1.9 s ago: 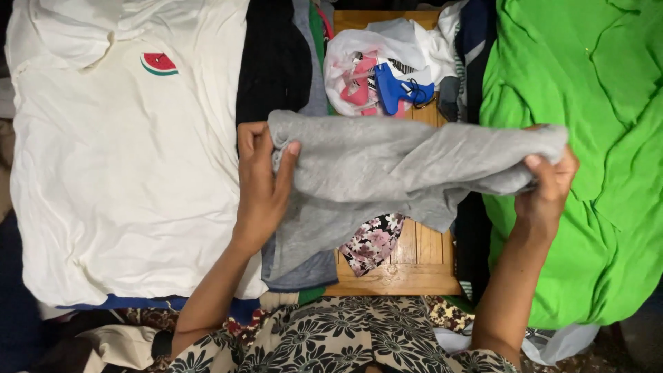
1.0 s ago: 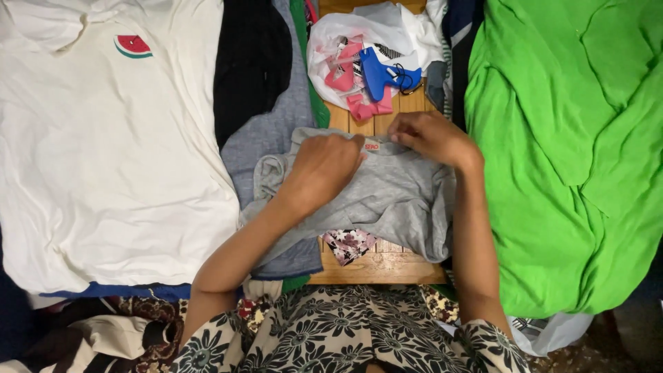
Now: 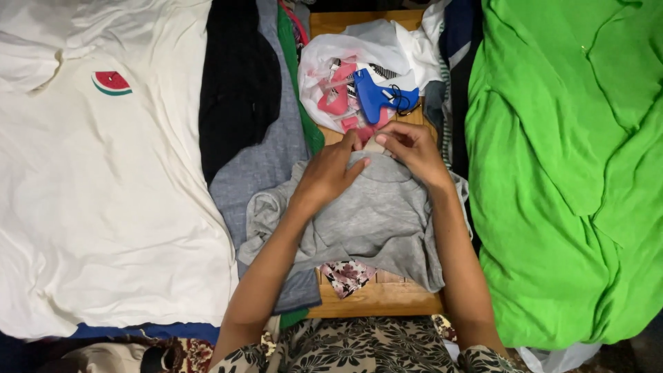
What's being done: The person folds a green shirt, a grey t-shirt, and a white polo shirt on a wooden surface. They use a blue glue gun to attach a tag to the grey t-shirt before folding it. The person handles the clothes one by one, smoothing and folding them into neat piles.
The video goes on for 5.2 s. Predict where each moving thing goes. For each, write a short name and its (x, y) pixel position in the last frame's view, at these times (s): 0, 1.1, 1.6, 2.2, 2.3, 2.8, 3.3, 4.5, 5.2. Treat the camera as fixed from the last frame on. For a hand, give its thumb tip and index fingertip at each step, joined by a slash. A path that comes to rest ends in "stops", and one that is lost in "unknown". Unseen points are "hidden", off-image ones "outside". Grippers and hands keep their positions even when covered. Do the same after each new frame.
left hand: (363, 163)/(360, 151) (319, 158)/(329, 122) (350, 150)/(354, 133) (360, 159)/(367, 135) (362, 159)/(367, 135) (368, 158)/(368, 154) (361, 147)/(360, 143) (333, 125)/(329, 107) (347, 136)/(346, 122)
right hand: (376, 138)/(374, 141) (399, 118)/(394, 123) (387, 128)/(387, 138) (376, 141)/(379, 150) (377, 141)/(380, 149) (375, 140)/(376, 149) (377, 143)/(377, 147) (378, 122)/(383, 113) (385, 129)/(386, 96)

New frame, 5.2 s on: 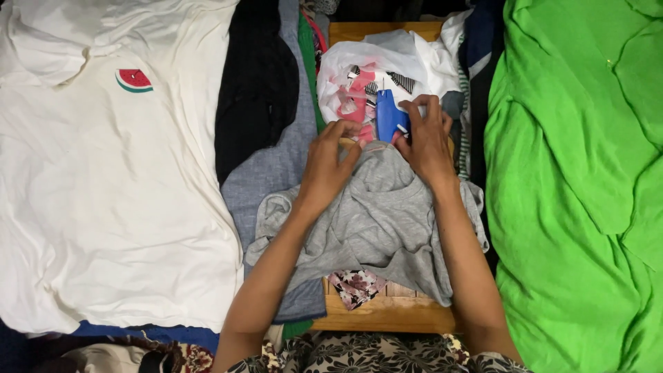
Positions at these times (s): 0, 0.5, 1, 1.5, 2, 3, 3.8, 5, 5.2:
blue tagging gun: (392, 116) (406, 106) (451, 100) (459, 98) (462, 99) (404, 132) (393, 134) (459, 131) (451, 143)
black-and-white striped tag: hidden hidden hidden (402, 83) (401, 85) (345, 136) (354, 143) (422, 145) (419, 156)
left hand: (362, 143)/(362, 129) (361, 148)/(363, 132) (382, 136)/(386, 123) (395, 117)/(413, 94) (407, 107)/(404, 87) (342, 131)/(341, 106) (352, 139)/(352, 116) (365, 171)/(376, 139) (368, 165)/(378, 145)
right hand: (400, 139)/(402, 105) (411, 125)/(416, 93) (441, 108)/(430, 96) (448, 108)/(433, 106) (453, 110)/(436, 106) (381, 129)/(397, 150) (374, 135)/(370, 137) (438, 136)/(455, 127) (444, 161)/(443, 141)

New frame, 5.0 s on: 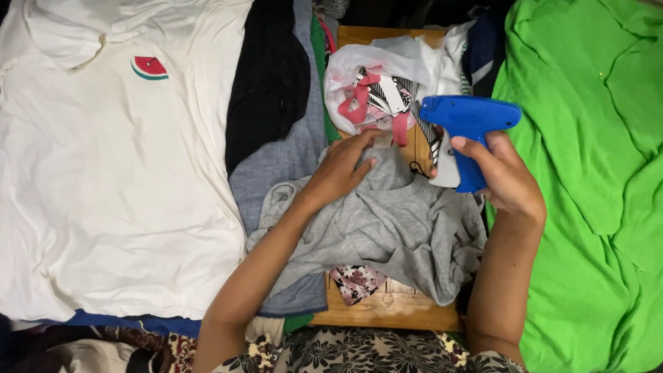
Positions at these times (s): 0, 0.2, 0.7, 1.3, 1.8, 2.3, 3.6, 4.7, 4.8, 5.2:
blue tagging gun: (467, 126) (457, 139) (444, 155) (428, 159) (419, 160) (413, 157) (410, 155) (411, 152) (412, 153) (433, 140)
black-and-white striped tag: (430, 140) (426, 152) (414, 168) (401, 170) (393, 170) (386, 165) (382, 163) (375, 158) (373, 159) (375, 164)
left hand: (374, 164)/(386, 133) (376, 159)/(387, 139) (383, 154)/(381, 144) (374, 143)/(373, 141) (371, 144)/(370, 142) (368, 143)/(366, 147) (371, 141)/(373, 134) (360, 146)/(359, 136) (359, 146)/(357, 137) (369, 148)/(370, 142)
right hand: (447, 130)/(462, 124) (451, 156)/(449, 138) (432, 161)/(441, 159) (418, 167)/(425, 163) (413, 174)/(418, 152) (399, 166)/(408, 174) (395, 159)/(405, 178) (388, 156)/(414, 180) (390, 158)/(415, 180) (413, 142)/(421, 171)

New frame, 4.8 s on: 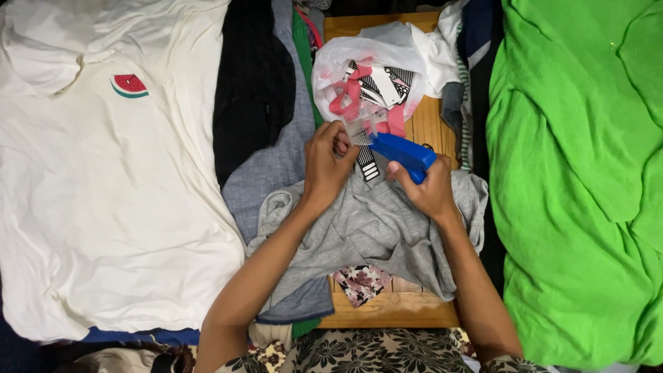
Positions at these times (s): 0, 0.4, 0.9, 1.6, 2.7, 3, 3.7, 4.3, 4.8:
blue tagging gun: (404, 154) (425, 140) (444, 131) (446, 128) (391, 93) (383, 77) (383, 74) (396, 76) (396, 76)
left hand: (351, 147)/(349, 139) (362, 149)/(363, 143) (367, 156)/(371, 151) (357, 147)/(358, 137) (348, 156)/(344, 147) (348, 158)/(342, 145) (347, 156)/(342, 144) (351, 158)/(347, 147) (334, 185)/(306, 173)
right hand: (383, 159)/(411, 180) (406, 140)/(418, 170) (427, 134)/(415, 148) (435, 138)/(425, 147) (399, 114)/(401, 76) (392, 95)/(391, 56) (396, 90)/(391, 53) (424, 140)/(419, 131) (410, 225)/(437, 165)

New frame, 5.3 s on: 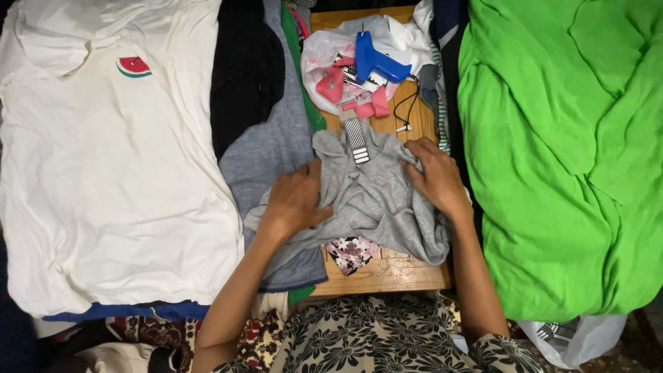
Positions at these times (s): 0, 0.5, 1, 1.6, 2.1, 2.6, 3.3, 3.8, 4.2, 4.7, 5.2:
grey t-shirt: (363, 199) (396, 211) (533, 248) (586, 252) (596, 226) (627, 178) (596, 102) (570, 82) (523, 116) (540, 96) (523, 113)
black-and-white striped tag: (356, 141) (383, 142) (474, 159) (516, 169) (593, 135) (643, 65) outside outside outside outside outside
left hand: (336, 210)/(317, 170) (337, 175)/(330, 171) (445, 219)/(448, 201) (492, 216)/(492, 202) (539, 187)/(501, 191) (548, 118)/(542, 87) outside outside outside outside outside
right hand: (407, 164)/(402, 149) (439, 154)/(444, 130) (597, 176)/(599, 155) outside outside outside outside outside outside outside outside

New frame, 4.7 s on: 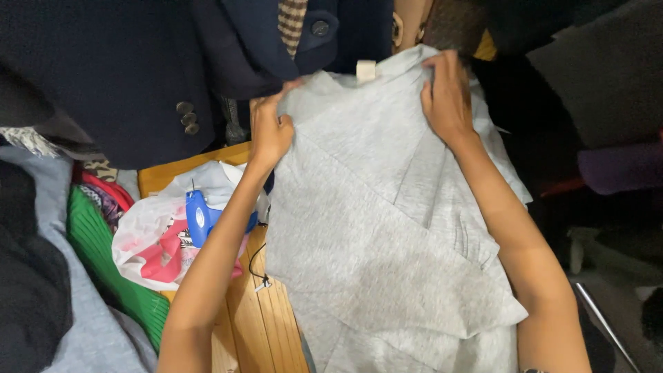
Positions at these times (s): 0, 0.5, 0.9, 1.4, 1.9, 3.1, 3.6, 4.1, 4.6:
grey t-shirt: (388, 230) (386, 235) (396, 252) (411, 287) (389, 267) (397, 285) (397, 264) (443, 301) (434, 302)
left hand: (281, 122)/(299, 81) (286, 117)/(277, 94) (317, 210)/(311, 181) (351, 335)/(317, 286) (335, 359)/(311, 328) outside/(338, 356) outside/(365, 366) outside outside
right hand: (431, 84)/(425, 67) (416, 93)/(417, 77) (418, 146)/(423, 123) (504, 259)/(529, 242) (516, 304)/(517, 286) (522, 289)/(523, 285) (541, 308)/(526, 299) (654, 361)/(627, 316) (592, 341)/(619, 326)

